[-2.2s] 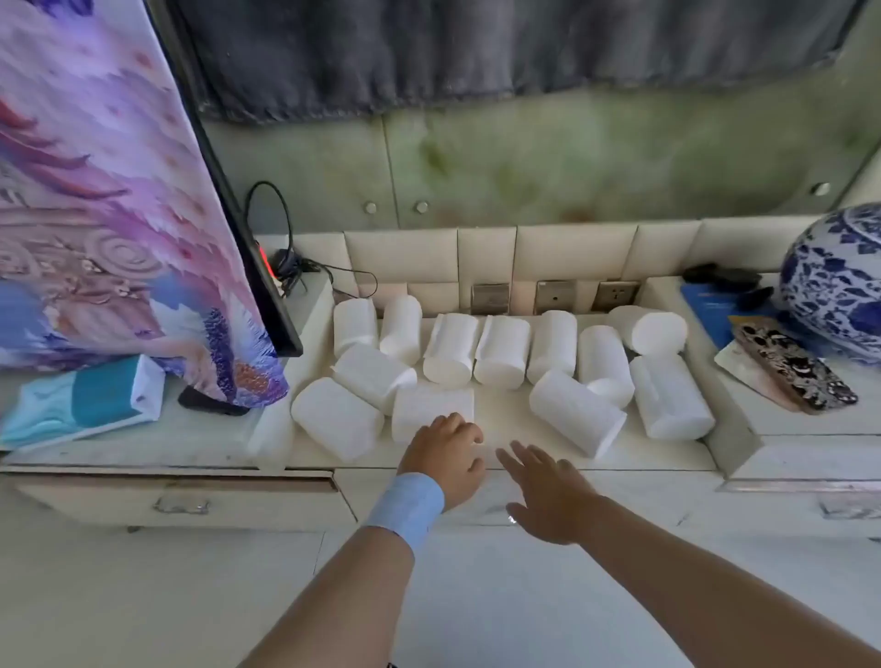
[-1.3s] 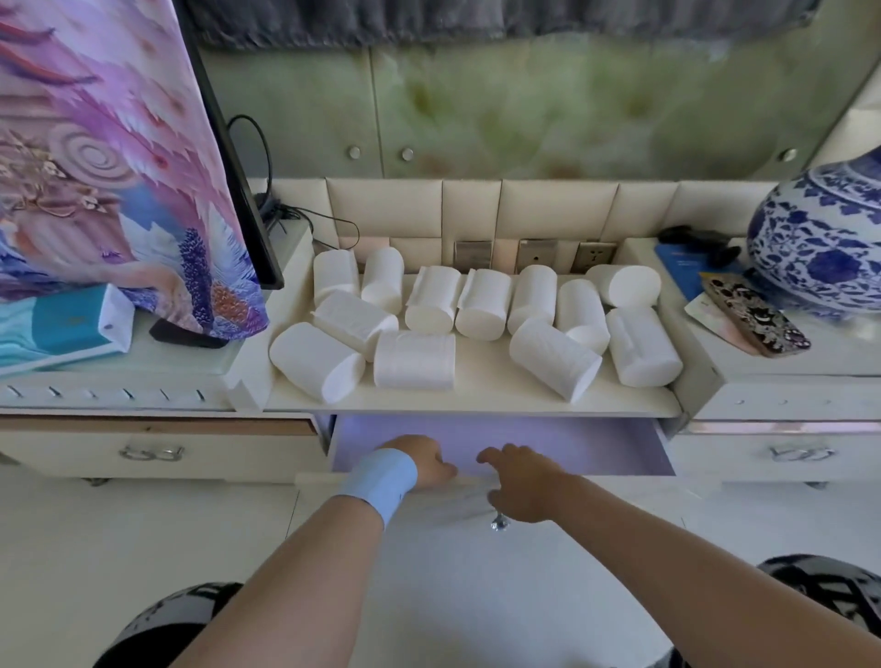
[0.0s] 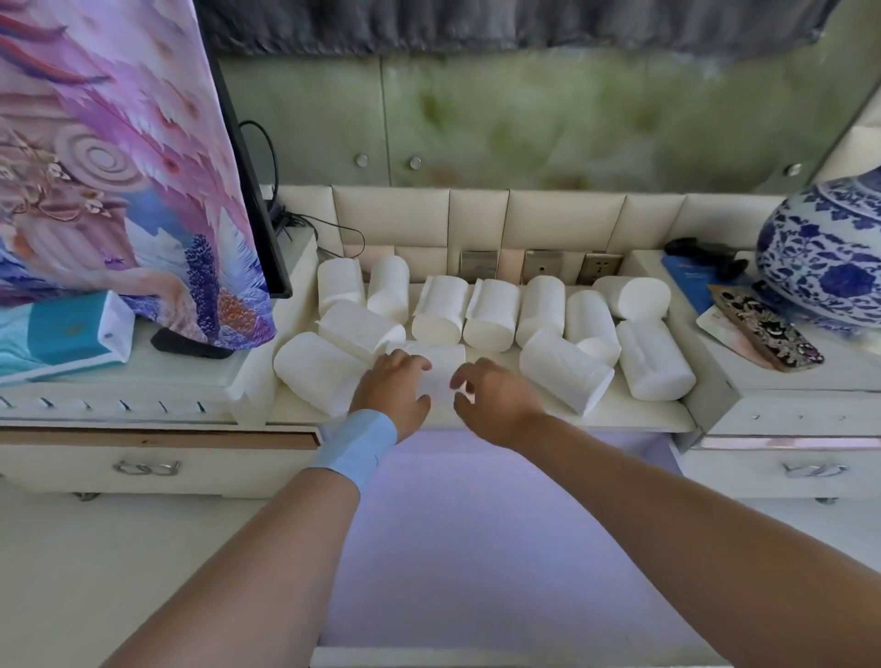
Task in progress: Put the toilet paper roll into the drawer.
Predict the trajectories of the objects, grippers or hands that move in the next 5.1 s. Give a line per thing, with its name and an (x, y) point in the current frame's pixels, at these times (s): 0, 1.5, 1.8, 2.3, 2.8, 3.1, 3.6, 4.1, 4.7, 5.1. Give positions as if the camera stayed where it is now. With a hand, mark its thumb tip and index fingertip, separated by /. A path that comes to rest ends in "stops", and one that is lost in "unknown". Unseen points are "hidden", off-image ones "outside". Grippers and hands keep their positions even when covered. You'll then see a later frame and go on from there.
white toilet paper roll: (429, 369) (382, 457) (375, 465) (369, 460) stops
white toilet paper roll: (566, 370) (566, 370) (566, 370) (556, 362) (534, 376) (486, 401) (395, 567) (362, 572) (375, 571) (375, 571)
white toilet paper roll: (319, 372) (319, 372) (319, 372) (319, 372) (319, 372) (319, 372) (319, 372) (319, 372) (321, 365) (334, 391)
left hand: (425, 390)/(425, 359) (381, 494)/(386, 458) (380, 484)/(379, 457) (525, 371)/(521, 347) (544, 369)/(516, 345) (510, 384)/(459, 356) (383, 541)/(373, 509) (363, 528)/(369, 498) (323, 379)/(304, 357) (333, 380)/(313, 390)
right hand: (457, 392)/(453, 384) (390, 499)/(405, 467) (404, 481)/(405, 449) (557, 389)/(565, 337) (539, 388)/(557, 370) (511, 395)/(501, 403) (388, 547)/(407, 532) (377, 553)/(396, 525) (346, 390)/(352, 351) (334, 380)/(363, 388)

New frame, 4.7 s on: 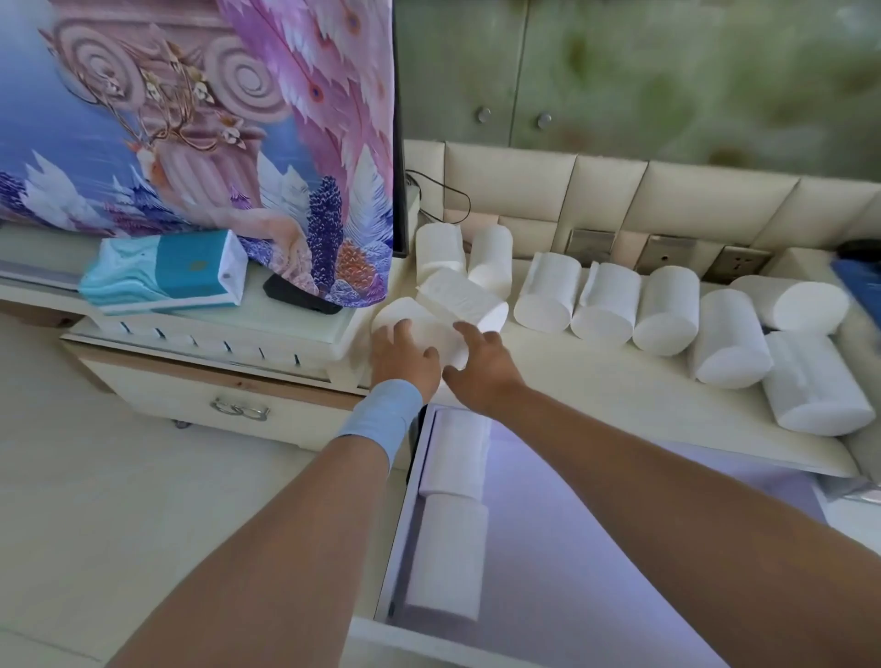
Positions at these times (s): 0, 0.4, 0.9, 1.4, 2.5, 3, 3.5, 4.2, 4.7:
white toilet paper roll: (420, 335) (430, 364) (522, 477) (518, 461) (530, 465) stops
white toilet paper roll: (463, 302) (463, 302) (463, 302) (463, 302) (457, 302) (494, 381) (581, 581) (506, 579) (514, 579)
left hand: (425, 351)/(405, 324) (437, 353)/(410, 360) (500, 470)/(489, 454) (482, 485)/(487, 440) (456, 307)/(432, 303) (478, 383)/(459, 365) (527, 527)/(536, 491) (512, 531)/(525, 473) (606, 419)/(612, 419)
right hand: (449, 366)/(457, 325) (437, 353)/(460, 366) (509, 483)/(515, 472) (514, 462)/(551, 447) (473, 313)/(491, 301) (480, 393)/(506, 372) (559, 583)/(590, 523) (519, 546)/(549, 493) (625, 450)/(602, 424)

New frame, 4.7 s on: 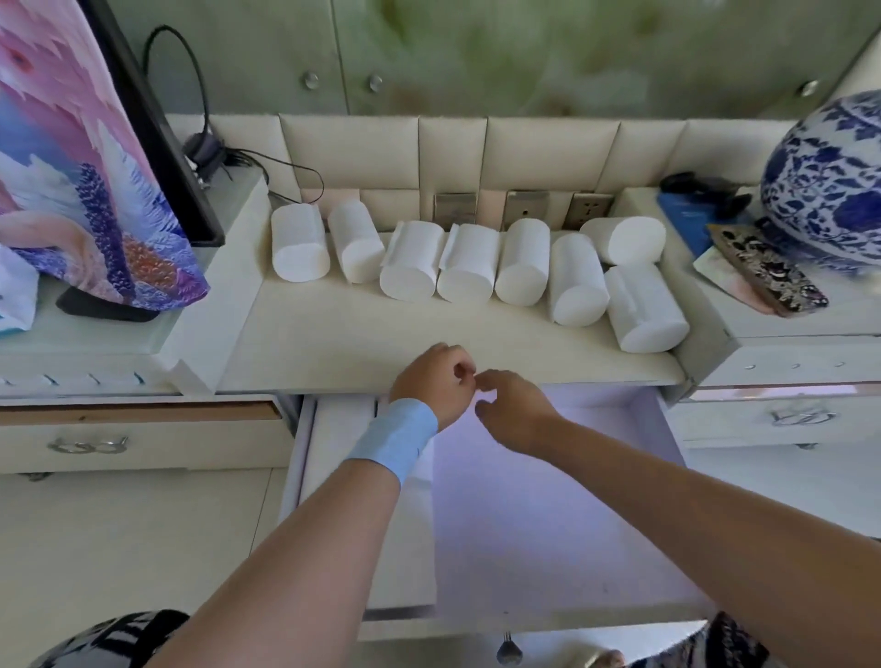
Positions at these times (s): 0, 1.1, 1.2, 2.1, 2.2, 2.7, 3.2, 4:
white toilet paper roll: (646, 307) (612, 353) (604, 362) (464, 438) (463, 436) (482, 446) stops
white toilet paper roll: (577, 278) (577, 278) (577, 278) (577, 278) (577, 278) (577, 278) (573, 277) (519, 389)
left hand: (466, 376)/(472, 374) (613, 314)/(595, 319) (596, 327)/(597, 328) (427, 443)/(431, 411) (428, 439)/(428, 405) (469, 339)/(468, 342) (562, 260)/(554, 277) (533, 372)/(507, 333)
right hand: (485, 401)/(467, 381) (605, 322)/(639, 344) (601, 327)/(604, 355) (449, 434)/(500, 416) (447, 433)/(492, 409) (501, 366)/(499, 377) (552, 268)/(593, 279) (527, 351)/(515, 374)

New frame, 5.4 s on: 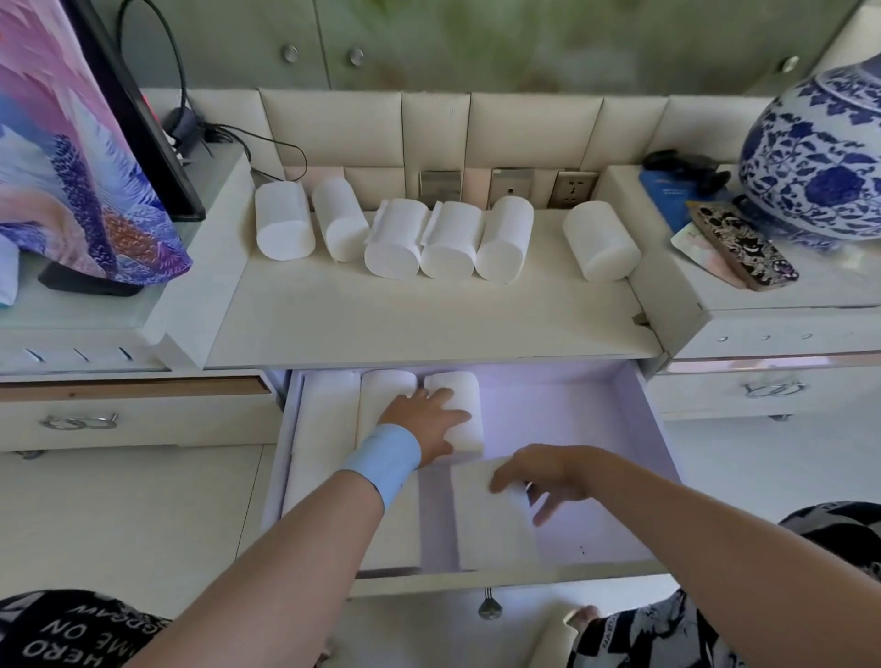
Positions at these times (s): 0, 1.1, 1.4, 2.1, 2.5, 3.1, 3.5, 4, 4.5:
white toilet paper roll: (493, 514) (467, 510) stops
white toilet paper roll: (505, 238) (505, 238) (505, 238) (507, 247) (503, 242) (518, 432) (509, 414) (502, 406) (525, 410)
left hand: (447, 440)/(464, 410) (444, 427)/(449, 395) (464, 303)/(469, 298) (473, 247)/(469, 223) (506, 224)/(466, 208) (466, 405)/(478, 400) (459, 417)/(471, 385) (462, 394)/(469, 382) (451, 274)/(447, 250)
right hand: (495, 493)/(499, 490) (462, 432)/(470, 425) (502, 284)/(496, 290) (492, 239)/(504, 255) (520, 252)/(499, 260) (507, 440)/(504, 432) (482, 415)/(529, 402) (499, 404)/(516, 399) (483, 272)/(483, 267)

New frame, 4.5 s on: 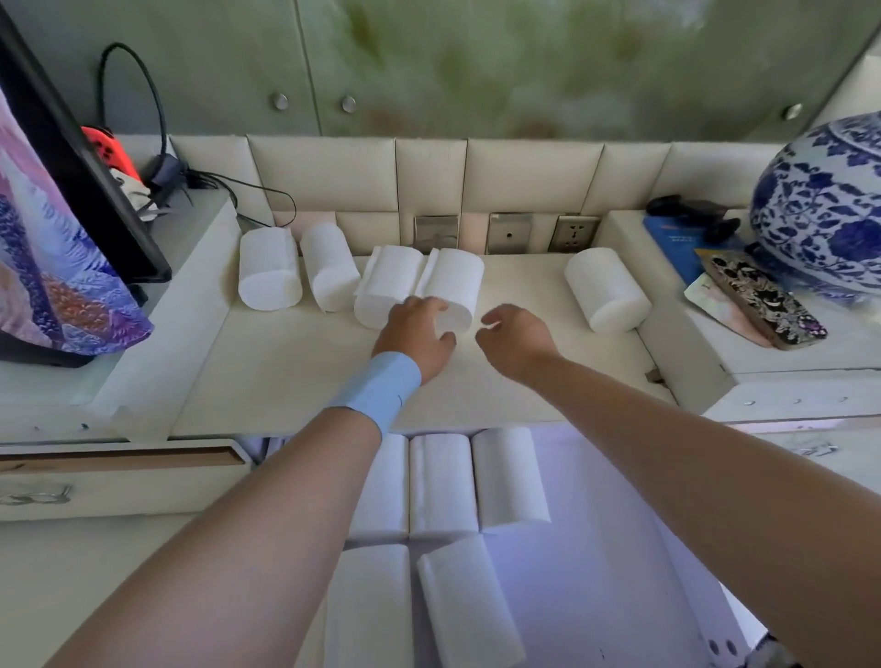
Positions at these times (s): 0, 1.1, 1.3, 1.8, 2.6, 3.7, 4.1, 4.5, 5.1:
white toilet paper roll: (471, 605) (471, 605) (471, 605) (467, 609) (454, 617) (451, 598) stops
white toilet paper roll: (450, 287) (502, 361) (534, 434) (576, 600) (528, 588) stops
white toilet paper roll: (388, 284) (388, 284) (388, 284) (388, 284) (388, 284) (388, 284) (388, 284) (393, 277) (445, 340)
left hand: (447, 331)/(443, 304) (499, 362)/(470, 331) (510, 433)/(504, 407) (507, 653)/(512, 587) (490, 602)/(524, 496) (511, 480)/(512, 465) (428, 339)/(426, 319) (382, 289)/(360, 273) (449, 344)/(416, 306)
right hand: (482, 329)/(483, 323) (497, 361)/(492, 370) (529, 440)/(527, 434) (566, 632)/(575, 562) (527, 539)/(545, 483) (526, 496)/(523, 486) (462, 341)/(452, 342) (405, 312)/(424, 295) (436, 334)/(449, 350)

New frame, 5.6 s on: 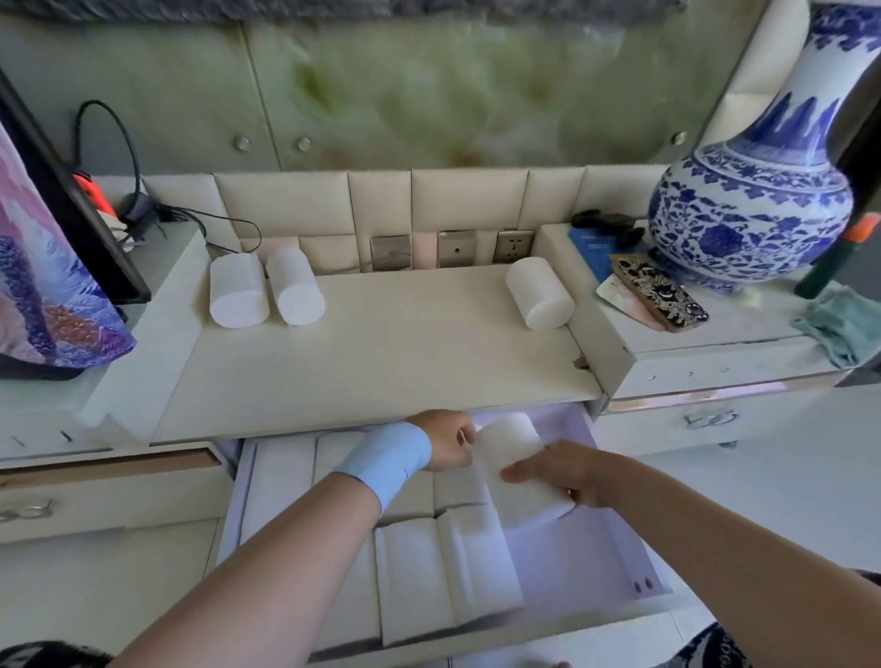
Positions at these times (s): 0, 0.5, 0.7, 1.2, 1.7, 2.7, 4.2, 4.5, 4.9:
white toilet paper roll: (522, 470) (510, 456) (507, 455) (532, 463) stops
white toilet paper roll: (295, 287) (295, 287) (295, 287) (295, 287) (294, 282) (362, 337) (552, 555) (562, 546) (562, 546)
left hand: (468, 453)/(474, 439) (454, 484)/(472, 460) (459, 479)/(473, 457) (439, 391)/(442, 384) (303, 316)/(287, 295) (335, 323)/(327, 309) (522, 536)/(536, 492) (525, 427)/(532, 422) (507, 327)/(504, 318)
right hand: (501, 483)/(514, 475) (502, 452)/(529, 449) (505, 455)/(526, 430) (476, 398)/(468, 385) (323, 316)/(336, 300) (368, 329)/(363, 339) (533, 508)/(556, 519) (557, 431)/(562, 448) (547, 320)/(553, 299)

